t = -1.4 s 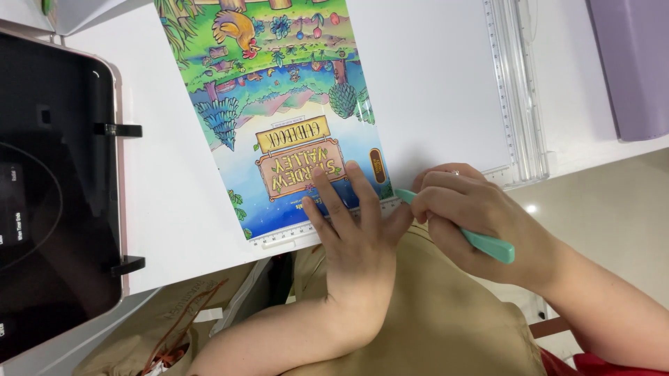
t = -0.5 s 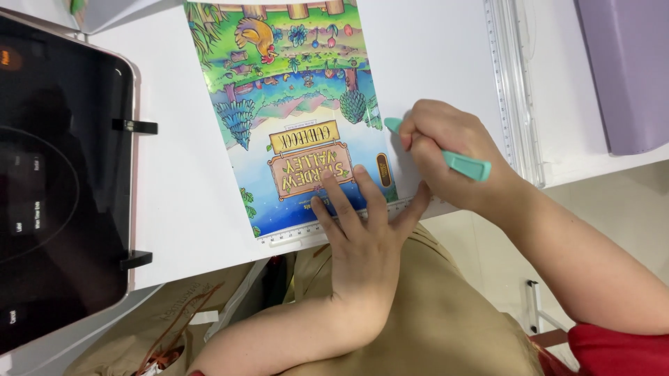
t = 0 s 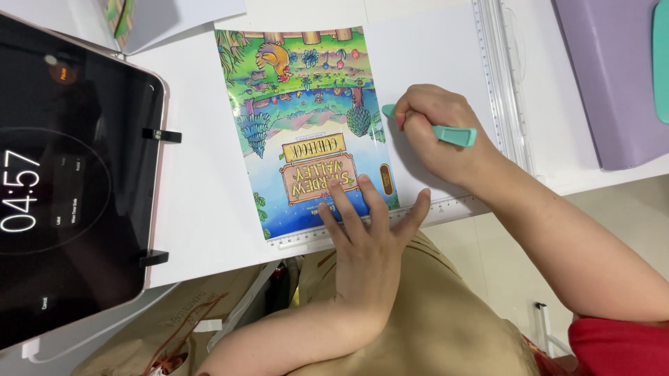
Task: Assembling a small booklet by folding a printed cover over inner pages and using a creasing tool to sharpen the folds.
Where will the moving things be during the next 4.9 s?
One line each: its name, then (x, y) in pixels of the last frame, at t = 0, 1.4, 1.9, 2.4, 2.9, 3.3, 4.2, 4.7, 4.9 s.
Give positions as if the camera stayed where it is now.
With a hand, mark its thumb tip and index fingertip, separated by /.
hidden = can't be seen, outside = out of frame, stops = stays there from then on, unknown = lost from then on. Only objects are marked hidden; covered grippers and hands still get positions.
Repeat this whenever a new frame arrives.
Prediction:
teal creasing tool: (431, 127) (405, 36) (489, 31) (455, 202) (450, 205) (462, 193) (451, 213) stops
left hand: (385, 215)/(425, 188) (384, 216)/(425, 187) (382, 222)/(430, 190) (392, 215)/(422, 189) (397, 208)/(409, 192) (406, 208)/(430, 188) (389, 206)/(397, 204) (392, 207)/(396, 200) (402, 209)/(415, 185)
right hand: (419, 116)/(403, 130) (392, 22)/(381, 42) (449, 16)/(436, 6) (423, 200)/(418, 206) (418, 202)/(417, 202) (428, 184)/(422, 190) (416, 203)/(416, 208) (417, 203)/(416, 209) (419, 200)/(413, 201)

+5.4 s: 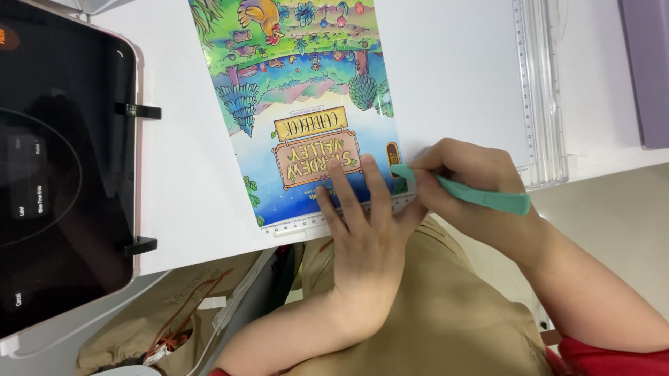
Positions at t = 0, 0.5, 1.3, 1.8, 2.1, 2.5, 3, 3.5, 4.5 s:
teal creasing tool: (460, 190) (468, 190) (475, 187) (470, 193) (470, 192) (469, 194) (470, 195) (468, 194) (465, 197)
left hand: (411, 197)/(431, 170) (418, 197)/(428, 172) (425, 201)/(441, 175) (415, 196)/(428, 170) (415, 197)/(428, 171) (399, 197)/(420, 175) (400, 193)/(414, 179) stops
right hand: (424, 175)/(421, 181) (428, 185)/(433, 190) (432, 177)/(437, 187) (428, 184)/(434, 193) (428, 185)/(434, 192) (427, 189)/(427, 196) stops

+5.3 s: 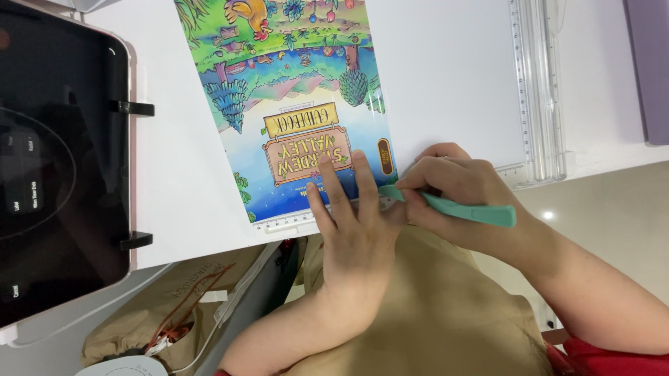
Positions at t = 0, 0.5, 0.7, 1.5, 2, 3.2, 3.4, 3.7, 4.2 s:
Stardew Valley printed cover sheet: (378, 75) (379, 75) (380, 76) (376, 74) (374, 75) (367, 77) (365, 79) (370, 83) (382, 82)
teal creasing tool: (447, 207) (442, 199) (442, 199) (433, 169) (422, 116) outside outside outside outside
left hand: (392, 190)/(394, 186) (389, 191)/(403, 170) (389, 193)/(405, 170) (397, 189)/(419, 167) (384, 189)/(420, 165) (374, 192)/(407, 173) (371, 194)/(406, 176) (372, 200)/(414, 173) (377, 214)/(430, 178)
right hand: (411, 196)/(409, 198) (403, 185)/(407, 191) (406, 187)/(408, 194) (397, 152)/(392, 162) (383, 99)/(380, 110) outside outside outside outside

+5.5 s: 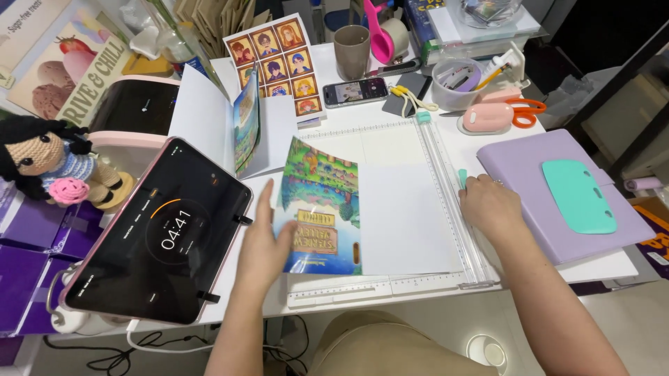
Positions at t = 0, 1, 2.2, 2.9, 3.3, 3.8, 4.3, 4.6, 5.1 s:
Stardew Valley printed cover sheet: (361, 217) (320, 196) (360, 163) (367, 166) (370, 177) (370, 173) (371, 178) (372, 182) (376, 184)
teal creasing tool: (463, 181) (454, 194) stops
left hand: (294, 227)/(266, 181) (256, 180)/(211, 162) (308, 165)/(299, 133) (318, 177)/(314, 154) (322, 188)/(318, 168) (319, 176)/(320, 155) (324, 174)/(312, 146) (318, 178)/(302, 139) (315, 180)/(312, 147)
right hand: (466, 190)/(471, 187) (415, 215)/(396, 214) (415, 166)/(412, 144) (414, 165)/(415, 145) (420, 174)/(418, 155) (417, 167)/(413, 147) (412, 171)/(409, 149) (419, 174)/(411, 146) (425, 175)/(427, 169)

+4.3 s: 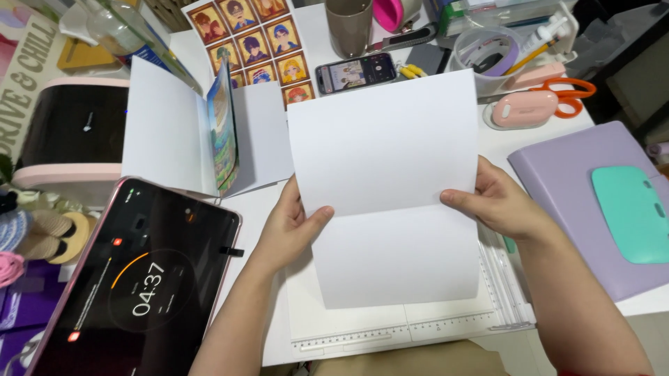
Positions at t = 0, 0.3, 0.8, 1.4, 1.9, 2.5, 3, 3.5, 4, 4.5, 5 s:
Stardew Valley printed cover sheet: (389, 208) (390, 213) (394, 209) (389, 218) (391, 212) (400, 207) (407, 240) (406, 258) (392, 251) (387, 255) (388, 277)
left hand: (330, 207)/(312, 167) (324, 218)/(300, 162) (320, 220)/(313, 173) (335, 219)/(307, 163) (341, 217)/(320, 170) (339, 223)/(337, 197) (266, 243)/(341, 224) (379, 276)/(373, 215) (371, 246)/(359, 214) (363, 248)/(342, 223) (364, 249)/(328, 253)
right hand: (441, 197)/(437, 167) (449, 197)/(437, 158) (451, 189)/(453, 180) (438, 210)/(438, 177) (435, 201)/(431, 171) (439, 203)/(435, 187) (445, 234)/(437, 225) (470, 213)/(439, 185) (436, 204)/(435, 205) (447, 203)/(438, 209) (396, 244)/(396, 230)

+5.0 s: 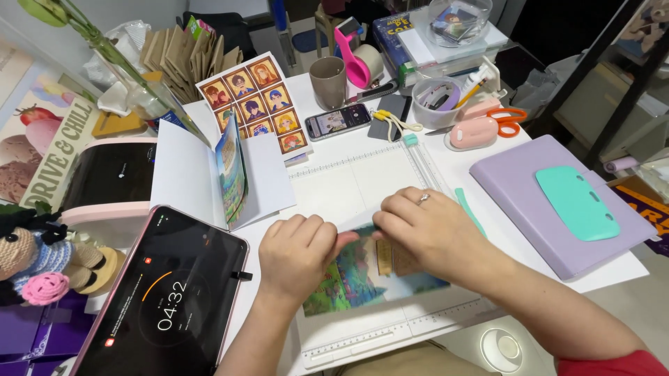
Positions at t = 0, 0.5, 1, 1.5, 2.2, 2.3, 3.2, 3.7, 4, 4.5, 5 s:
Stardew Valley printed cover sheet: (376, 256) (379, 275) (380, 262) (386, 260) (378, 218) (377, 199) (367, 230) (364, 223) (357, 214) (365, 198) (353, 181)
left hand: (355, 235)/(327, 243) (350, 258)/(338, 250) (340, 253)/(329, 260) (321, 230)/(318, 242) (278, 192)/(299, 194) (284, 201)/(303, 187) (314, 270)/(330, 254) (323, 247)/(311, 248) (323, 243)/(308, 243) (259, 217)/(296, 209) (297, 208)/(255, 173)
right hand: (379, 227)/(378, 217) (400, 246)/(408, 240) (410, 234)/(417, 232) (426, 236)/(445, 237) (424, 184)/(417, 164) (421, 171)/(416, 155) (421, 235)/(406, 231) (407, 222)/(407, 208) (404, 220)/(409, 197) (413, 200)/(413, 191) (443, 167)/(429, 153)

